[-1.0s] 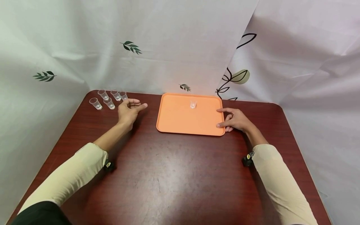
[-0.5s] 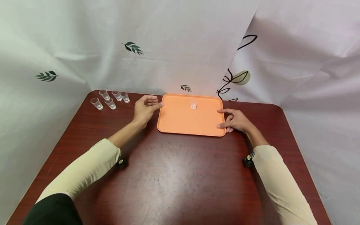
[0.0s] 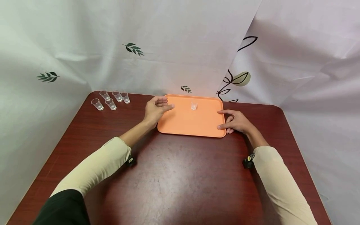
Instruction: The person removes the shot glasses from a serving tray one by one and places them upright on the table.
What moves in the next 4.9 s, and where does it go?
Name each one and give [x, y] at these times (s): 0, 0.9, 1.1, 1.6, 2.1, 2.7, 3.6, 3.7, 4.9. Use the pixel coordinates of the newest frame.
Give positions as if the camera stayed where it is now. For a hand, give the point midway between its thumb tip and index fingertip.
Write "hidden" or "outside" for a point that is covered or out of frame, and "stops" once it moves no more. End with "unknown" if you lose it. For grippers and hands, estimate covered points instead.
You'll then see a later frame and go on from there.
clear shot glass: [194, 106] [194, 106] [194, 106] [194, 106] [194, 105] [191, 106] [182, 110] [181, 110] [159, 101]
left hand: [167, 101] [180, 101] [184, 101] [191, 103] [194, 103] [191, 104] [182, 106] [180, 106] [157, 98]

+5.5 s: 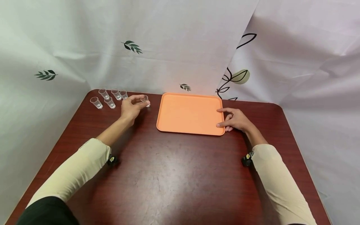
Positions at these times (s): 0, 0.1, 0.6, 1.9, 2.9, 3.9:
clear shot glass: [146, 101] [143, 102] [133, 102] [120, 103] stops
left hand: [143, 99] [140, 99] [131, 100] [116, 99] [114, 102] unknown

